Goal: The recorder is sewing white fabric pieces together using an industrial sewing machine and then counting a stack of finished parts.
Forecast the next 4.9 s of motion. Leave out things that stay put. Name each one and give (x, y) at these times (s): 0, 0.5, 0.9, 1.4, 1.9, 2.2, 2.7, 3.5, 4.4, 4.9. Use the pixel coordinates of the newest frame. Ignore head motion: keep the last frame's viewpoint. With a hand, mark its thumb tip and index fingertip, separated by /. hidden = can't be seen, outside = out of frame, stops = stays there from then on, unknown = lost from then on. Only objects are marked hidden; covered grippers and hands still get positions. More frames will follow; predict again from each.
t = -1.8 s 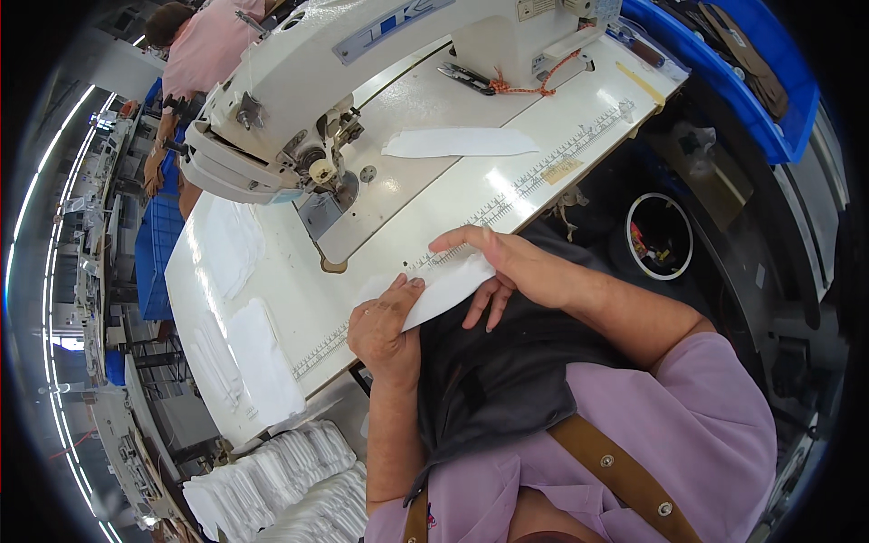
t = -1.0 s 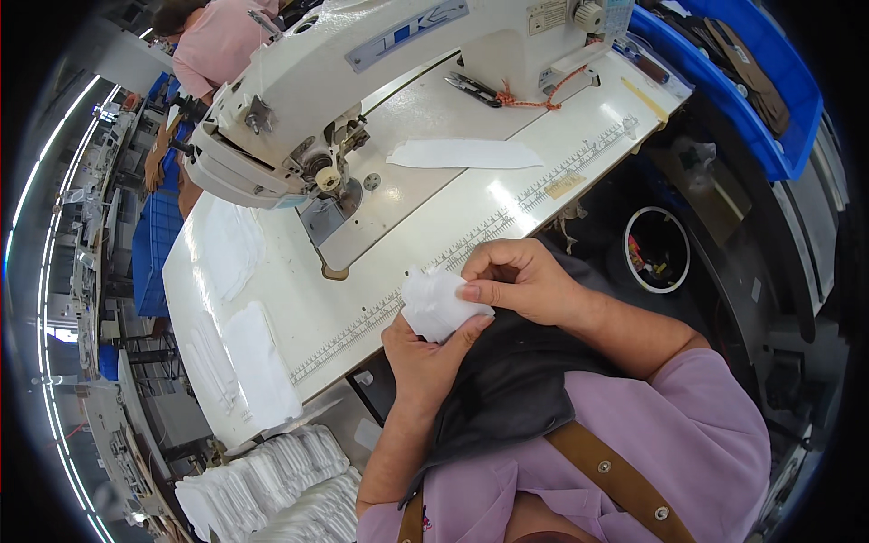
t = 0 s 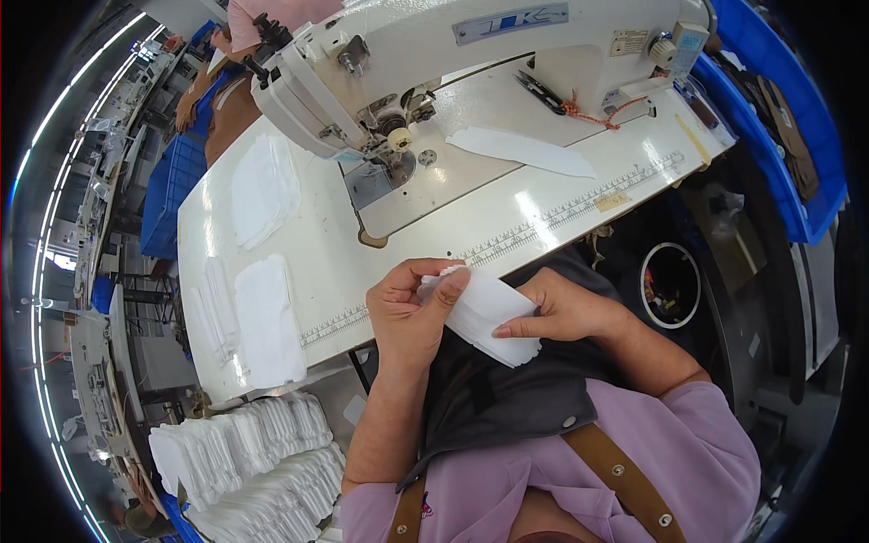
bunch of white fabric strips: (486, 314) (513, 311) (814, 309) (764, 226) (599, 276) (558, 301) (547, 303) stops
left hand: (461, 275)/(454, 265) (463, 254)/(450, 270) (402, 241)/(396, 253) (432, 239)/(422, 249) (567, 318)/(564, 280) (537, 265)/(541, 233) (498, 267)/(523, 242) (500, 295)/(510, 232) (505, 274)/(501, 227) (500, 277)/(491, 226)
right hand: (501, 339)/(494, 324) (532, 335)/(519, 326) (745, 265)/(739, 260) (705, 245)/(695, 251) (616, 308)/(598, 301) (564, 330)/(551, 331) (556, 332)/(541, 328) stops

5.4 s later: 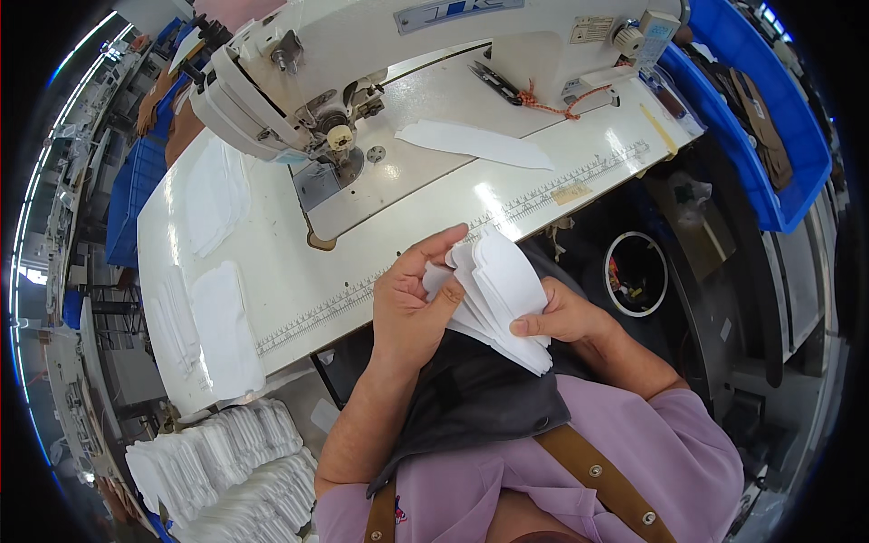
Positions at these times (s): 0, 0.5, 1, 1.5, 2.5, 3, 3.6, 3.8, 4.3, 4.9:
bunch of white fabric strips: (496, 299) (492, 308) (496, 300) (491, 308) (493, 302) (492, 305) (482, 312) (487, 306) (487, 297) (488, 288)
left hand: (466, 286)/(462, 239) (424, 269)/(416, 218) (450, 309)/(452, 237) (439, 254)/(438, 236) (471, 308)/(475, 274) (475, 298)/(482, 263) (411, 238)/(437, 258) (463, 275)/(462, 253) (466, 267)/(454, 271) (468, 258)/(444, 278)
right hand: (512, 329)/(494, 322) (512, 338)/(496, 331) (511, 332)/(494, 324) (505, 336)/(490, 332) (505, 330)/(488, 325) (502, 334)/(487, 333) (497, 339)/(483, 334) (498, 334)/(485, 332) (495, 314)/(480, 292) (490, 305)/(470, 276)

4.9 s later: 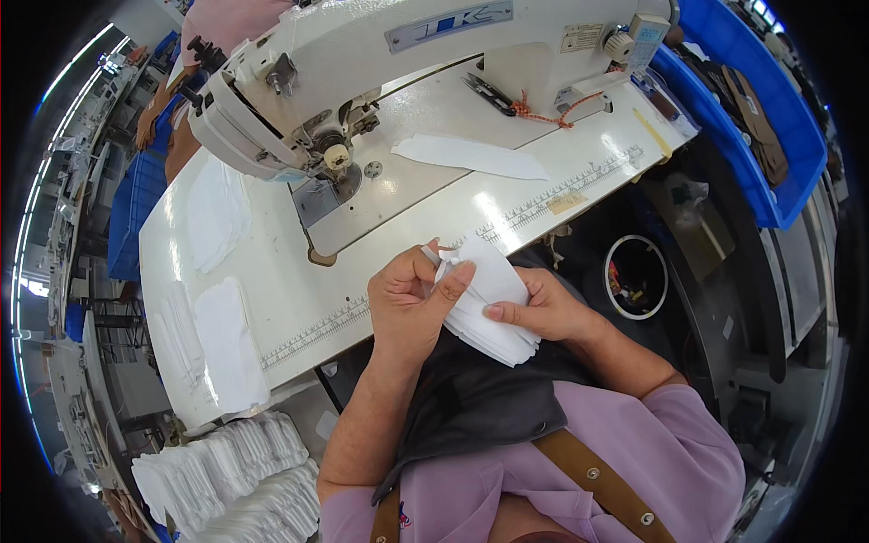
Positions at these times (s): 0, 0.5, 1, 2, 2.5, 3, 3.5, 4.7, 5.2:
bunch of white fabric strips: (486, 299) (485, 291) (487, 300) (478, 273) (483, 282) (482, 288) (480, 289) (479, 293) (481, 307)
left hand: (465, 270)/(443, 291) (430, 253)/(419, 233) (474, 281)/(455, 281) (452, 254)/(443, 211) (456, 262)/(452, 241) (451, 263)/(451, 249) (448, 262)/(449, 252) (453, 262)/(449, 228) (466, 275)/(464, 217)
right hand: (489, 315)/(469, 287) (496, 310)/(473, 286) (488, 320)/(468, 292) (494, 276)/(465, 262) (497, 283)/(463, 272) (496, 286)/(459, 280) (494, 288)/(457, 282) (490, 293)/(459, 290) (486, 312)/(461, 309)

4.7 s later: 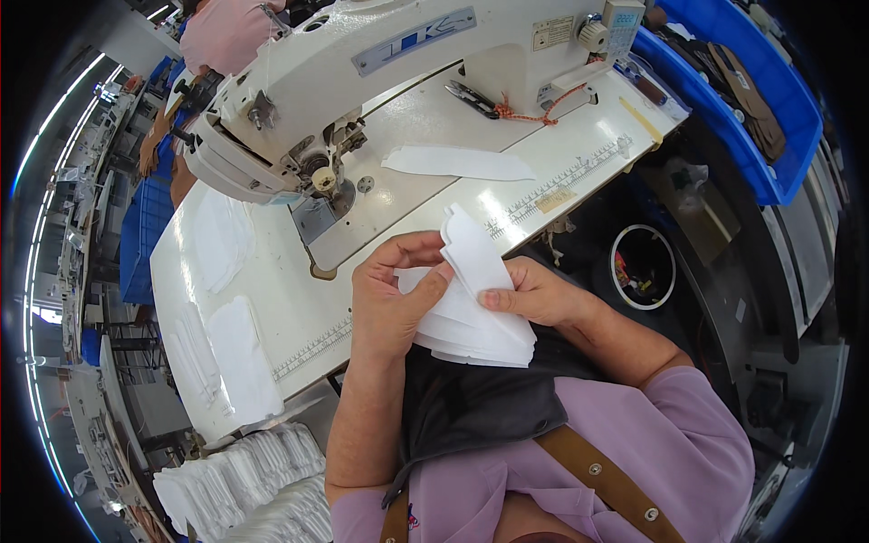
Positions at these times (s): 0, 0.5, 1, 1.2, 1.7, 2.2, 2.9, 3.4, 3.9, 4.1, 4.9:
bunch of white fabric strips: (472, 296) (475, 310) (475, 343) (508, 332) (491, 336) (476, 343) (492, 302) stops
white tag with yellow ribbon: (352, 442) (352, 442) (352, 442) (352, 442) (352, 442) (352, 442) (364, 443) (336, 446) stops
left hand: (444, 268)/(438, 235) (455, 280)/(452, 224) (466, 303)/(476, 258) (482, 298)/(494, 268) (439, 308)/(430, 283) (419, 379)/(394, 344) (374, 434)/(355, 435) (338, 451)/(338, 444) (335, 453)/(333, 440) stops
right hand: (484, 296)/(455, 294) (481, 314)/(459, 313) (485, 329)/(469, 323) (523, 297)/(506, 267) (504, 301)/(490, 271) (499, 290)/(491, 274) (506, 290)/(501, 283) stops

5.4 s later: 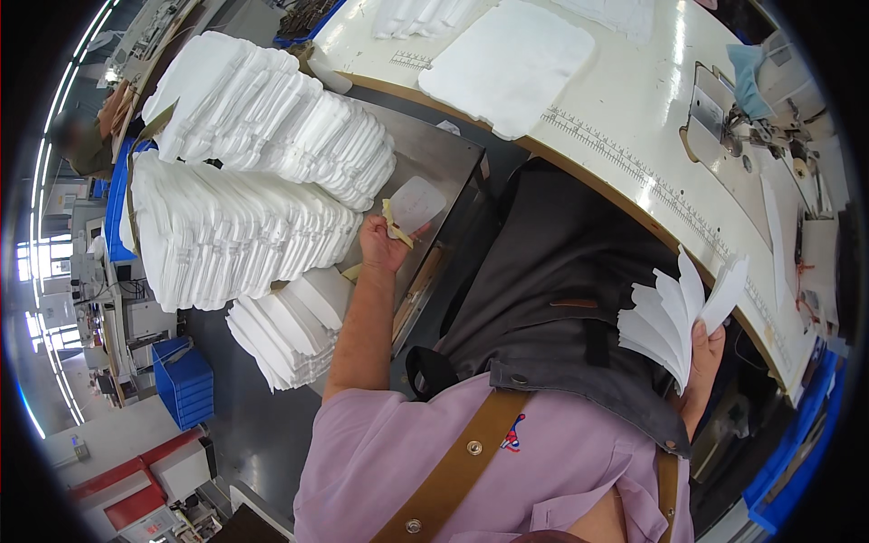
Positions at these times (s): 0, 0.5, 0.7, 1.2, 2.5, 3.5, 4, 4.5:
bunch of white fabric strips: (675, 314) (672, 315) (671, 315) (671, 316) (700, 301) (676, 289) (680, 289) (672, 273)
left hand: (382, 218)/(401, 196) (380, 216)/(401, 198) (379, 215)/(399, 199) (378, 213)/(396, 199) (696, 364)/(695, 301) (683, 280)/(686, 264) (686, 300)/(689, 295) (668, 256)/(665, 257)
right hand: (699, 324)/(691, 311) (696, 324)/(688, 312) (696, 324)/(687, 311) (695, 324)/(686, 311) (719, 328)/(712, 309) (696, 302)/(689, 303) (690, 308)/(689, 309) (703, 303)/(706, 308)

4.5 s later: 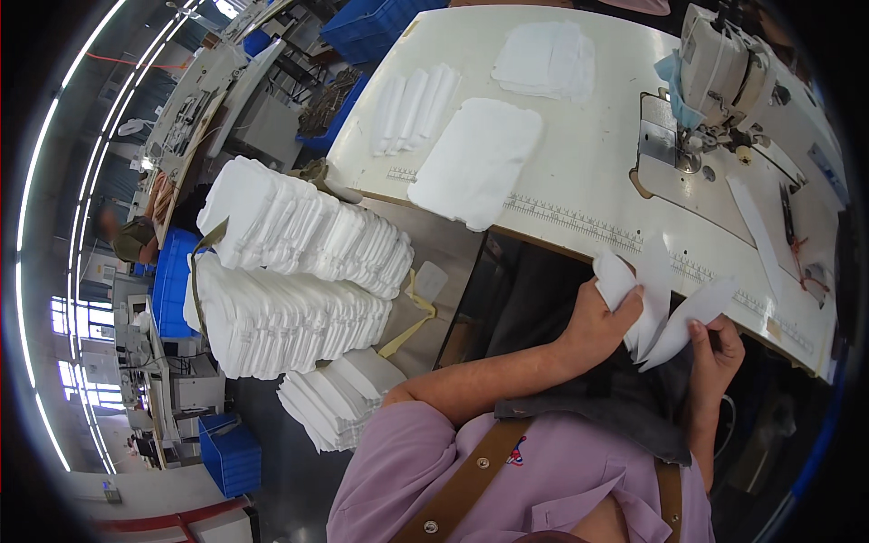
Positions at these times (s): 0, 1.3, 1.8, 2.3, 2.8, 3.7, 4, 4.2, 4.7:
bunch of white fabric strips: (652, 305) (668, 314) (651, 300) (665, 309) (626, 296) (648, 305) (640, 305) (653, 303) (658, 298)
left hand: (638, 293)/(637, 294) (669, 321)/(671, 320) (634, 281)/(645, 275) (660, 309)/(663, 298) (629, 296)/(628, 268) (656, 311)/(657, 287) (651, 310)/(651, 284) (656, 319)/(659, 299) (656, 310)/(658, 294)
right hand: (693, 324)/(698, 327) (694, 327)/(696, 324) (735, 310)/(729, 310) (761, 328)/(756, 296) (778, 356)/(767, 349) (673, 304)/(670, 302) (667, 302)/(659, 299) (679, 305)/(669, 297) (668, 319)/(684, 290)

